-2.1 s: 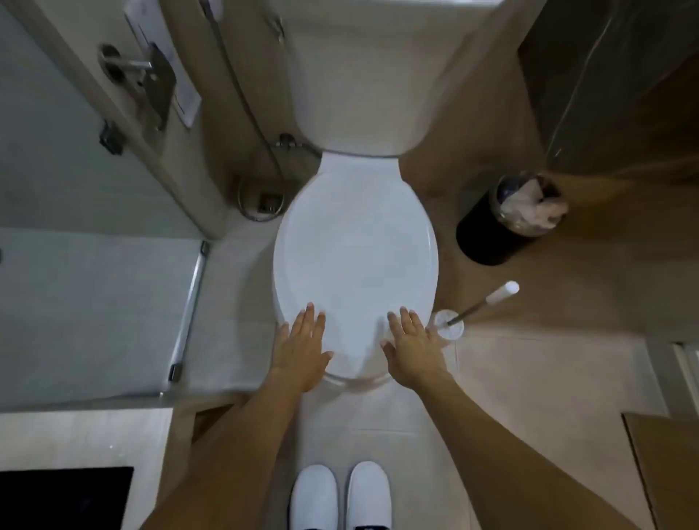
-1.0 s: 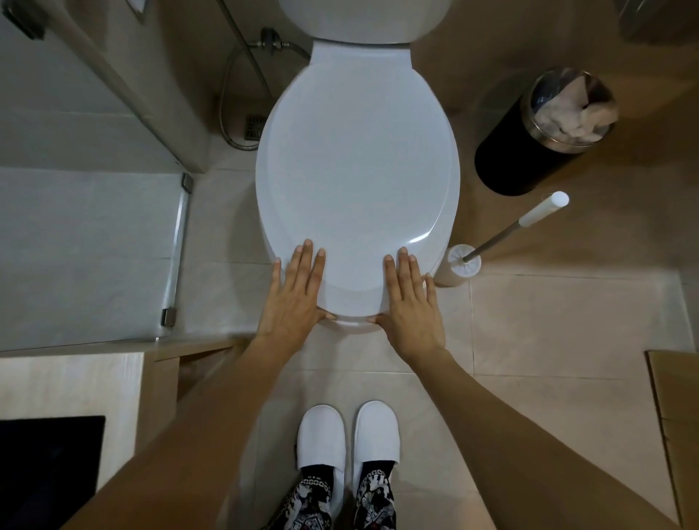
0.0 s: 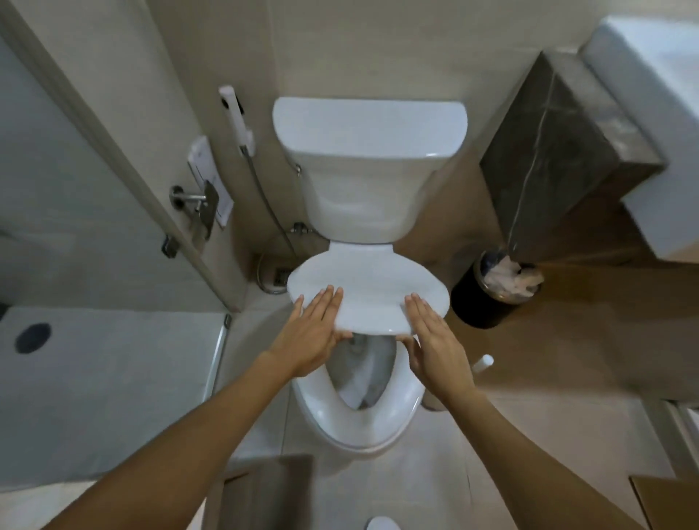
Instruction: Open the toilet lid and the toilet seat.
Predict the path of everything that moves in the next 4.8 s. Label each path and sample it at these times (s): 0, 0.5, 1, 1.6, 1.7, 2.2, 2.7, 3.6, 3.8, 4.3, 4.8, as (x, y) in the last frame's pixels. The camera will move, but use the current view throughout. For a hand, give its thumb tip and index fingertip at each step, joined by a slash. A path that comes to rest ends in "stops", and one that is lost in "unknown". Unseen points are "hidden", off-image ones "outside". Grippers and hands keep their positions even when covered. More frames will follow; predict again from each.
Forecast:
white toilet lid: (368, 290) (370, 210) (375, 191) (372, 189) (366, 200) stops
white toilet seat ring: (359, 377) (359, 377) (359, 377) (359, 377) (359, 377) (359, 377) (359, 377) (359, 377) (359, 377) (360, 347) (363, 335)
left hand: (351, 326)/(337, 289) (357, 165)/(345, 146) (362, 134)/(347, 109) (362, 125)/(346, 98) (361, 133)/(345, 105) (333, 280)/(319, 251) (337, 404)/(327, 374) (342, 440)/(335, 396) (341, 438)/(336, 398) (333, 441)/(331, 399) (344, 407)/(335, 369)
right hand: (397, 332)/(406, 302) (408, 164)/(417, 143) (405, 121)/(417, 104) (408, 142)/(421, 121) (408, 155)/(421, 132) (393, 297)/(404, 268) (380, 407)/(386, 378) (373, 444)/(376, 405) (376, 447)/(378, 407) (389, 443)/(385, 405) (388, 401)/(398, 378)

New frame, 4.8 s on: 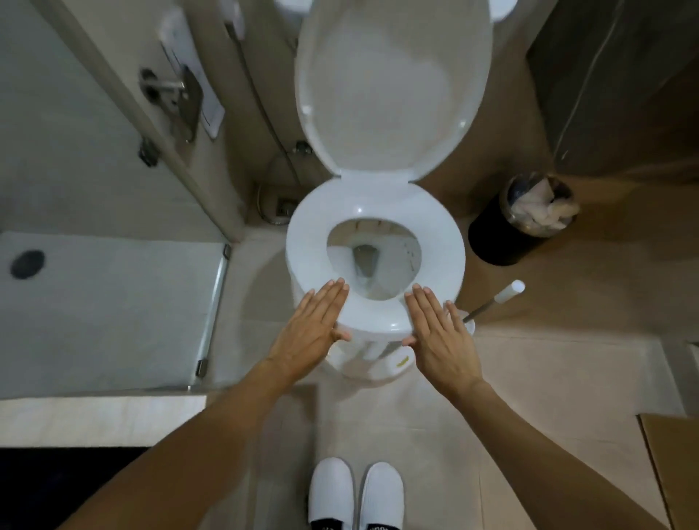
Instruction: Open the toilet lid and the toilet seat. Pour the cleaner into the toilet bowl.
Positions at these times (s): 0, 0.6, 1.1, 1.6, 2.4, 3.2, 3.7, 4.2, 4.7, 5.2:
white toilet seat ring: (375, 257) (391, 141) (393, 82) (390, 86) stops
left hand: (352, 330)/(342, 291) (367, 81)/(350, 43) outside outside outside outside outside outside outside outside
right hand: (403, 325)/(414, 303) (461, 88)/(474, 60) outside outside outside outside/(1, 165) outside outside outside outside

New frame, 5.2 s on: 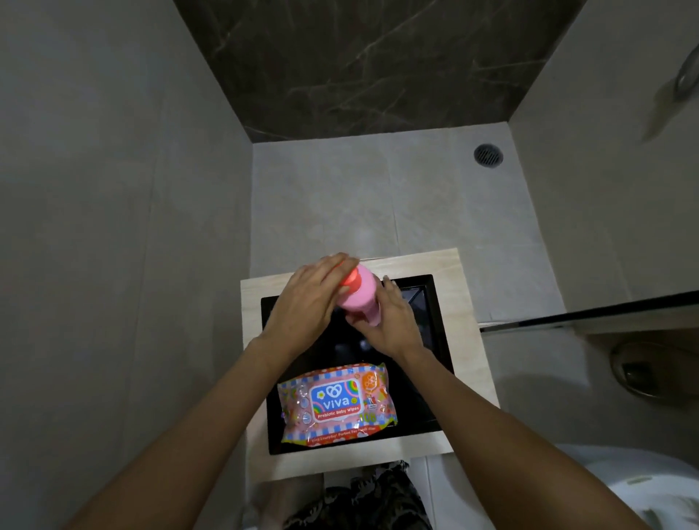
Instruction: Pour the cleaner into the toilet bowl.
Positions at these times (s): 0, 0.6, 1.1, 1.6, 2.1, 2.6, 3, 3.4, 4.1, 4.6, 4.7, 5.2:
pink cleaner bottle: (364, 297) (343, 311) (460, 414) outside outside outside outside outside outside outside outside outside
orange bottle cap: (351, 280) (315, 301) (454, 405) outside outside outside outside outside outside (662, 528) (665, 525) outside
left hand: (347, 285)/(353, 262) (308, 322)/(320, 286) (413, 408)/(468, 379) outside outside outside outside outside outside (644, 522)/(674, 527) (649, 521)/(676, 522) outside
right hand: (345, 316)/(373, 278) (329, 336)/(344, 296) (436, 450)/(468, 402) outside outside outside outside outside outside outside outside outside

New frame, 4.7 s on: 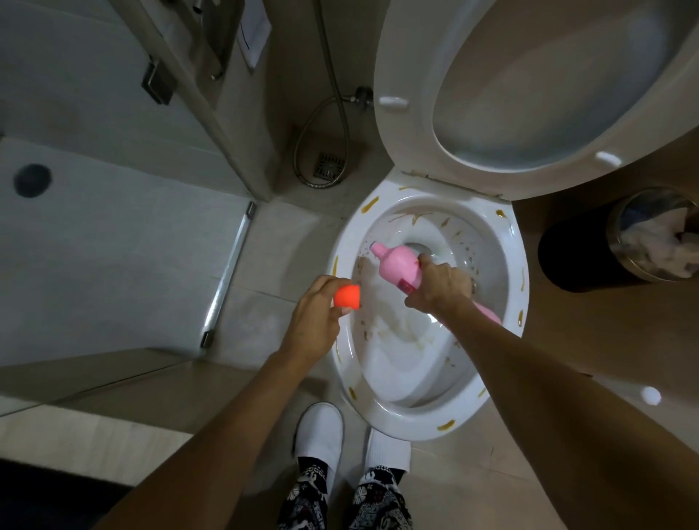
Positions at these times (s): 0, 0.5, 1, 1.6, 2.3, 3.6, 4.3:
pink cleaner bottle: (428, 286) (447, 368) (520, 421) (538, 331) (496, 264) (436, 330) (430, 336)
orange bottle cap: (347, 296) (352, 300) (385, 341) (394, 335) (386, 272) (409, 309) (405, 315)
left hand: (339, 309)/(348, 283) (348, 313)/(353, 284) (378, 353)/(386, 324) (389, 344)/(395, 318) (374, 284)/(386, 257) (402, 344)/(425, 281) (417, 326)/(407, 286)
right hand: (410, 296)/(423, 262) (421, 376)/(421, 333) (490, 424)/(495, 378) (514, 334)/(542, 309) (470, 267)/(495, 228) (409, 357)/(447, 281) (402, 362)/(439, 290)

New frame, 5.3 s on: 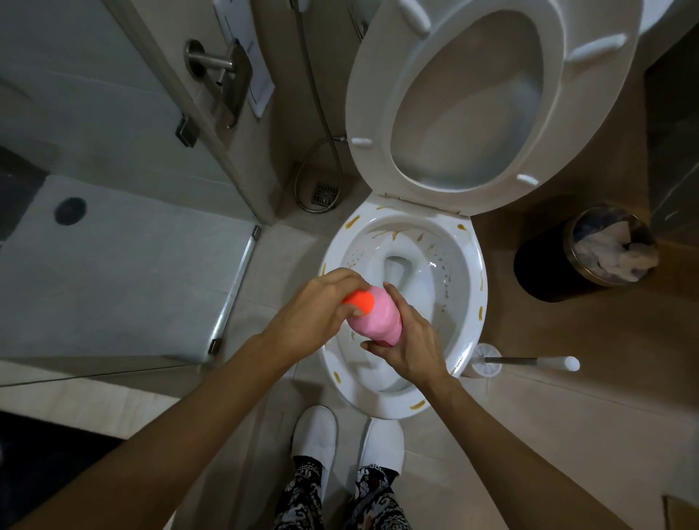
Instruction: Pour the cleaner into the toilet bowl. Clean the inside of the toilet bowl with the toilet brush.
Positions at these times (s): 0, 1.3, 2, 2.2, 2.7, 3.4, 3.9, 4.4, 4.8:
pink cleaner bottle: (381, 319) outside outside outside outside outside outside hidden hidden
orange bottle cap: (359, 303) outside outside outside outside outside outside hidden hidden
left hand: (356, 309)/(367, 285) outside outside outside outside outside (187, 370)/(155, 299) (437, 269)/(402, 200) (512, 238)/(498, 178)
right hand: (361, 345)/(390, 282) outside outside outside outside (20, 467)/(53, 383) (328, 343)/(356, 277) (556, 296)/(579, 246) (619, 332)/(645, 300)

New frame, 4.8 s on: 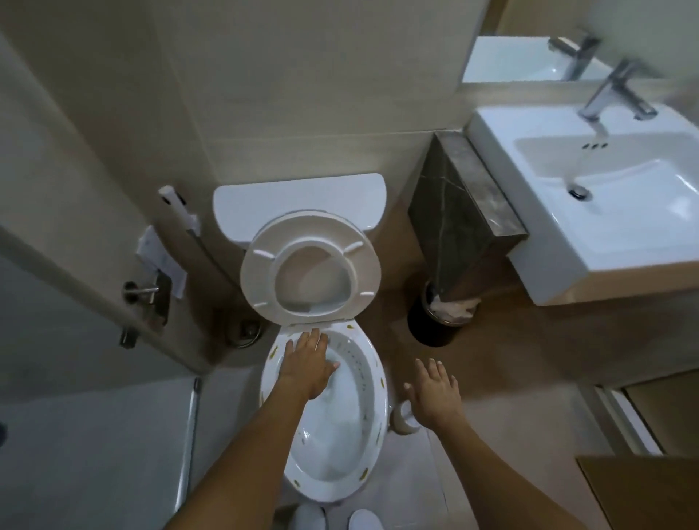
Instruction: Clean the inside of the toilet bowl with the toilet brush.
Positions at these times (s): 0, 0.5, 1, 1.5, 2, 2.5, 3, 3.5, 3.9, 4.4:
toilet brush with white grip: (408, 414) (408, 414) (408, 414) (420, 389) (425, 360) (374, 357) (332, 395) (326, 401) (320, 408) (319, 409)
left hand: (338, 357)/(325, 326) (385, 291)/(386, 264) (383, 268)/(390, 245) (385, 266)/(391, 242) (365, 244)/(363, 216) (301, 241)/(293, 206) (308, 244)/(295, 206) (316, 239)/(306, 204) stops
right hand: (408, 379)/(419, 355) (427, 388)/(440, 369) (415, 395)/(422, 376) (429, 409)/(424, 401) (435, 373)/(437, 370) (403, 372)/(403, 373) (358, 410)/(359, 411) (351, 423)/(342, 408) (343, 430)/(336, 420) (342, 430)/(342, 426)

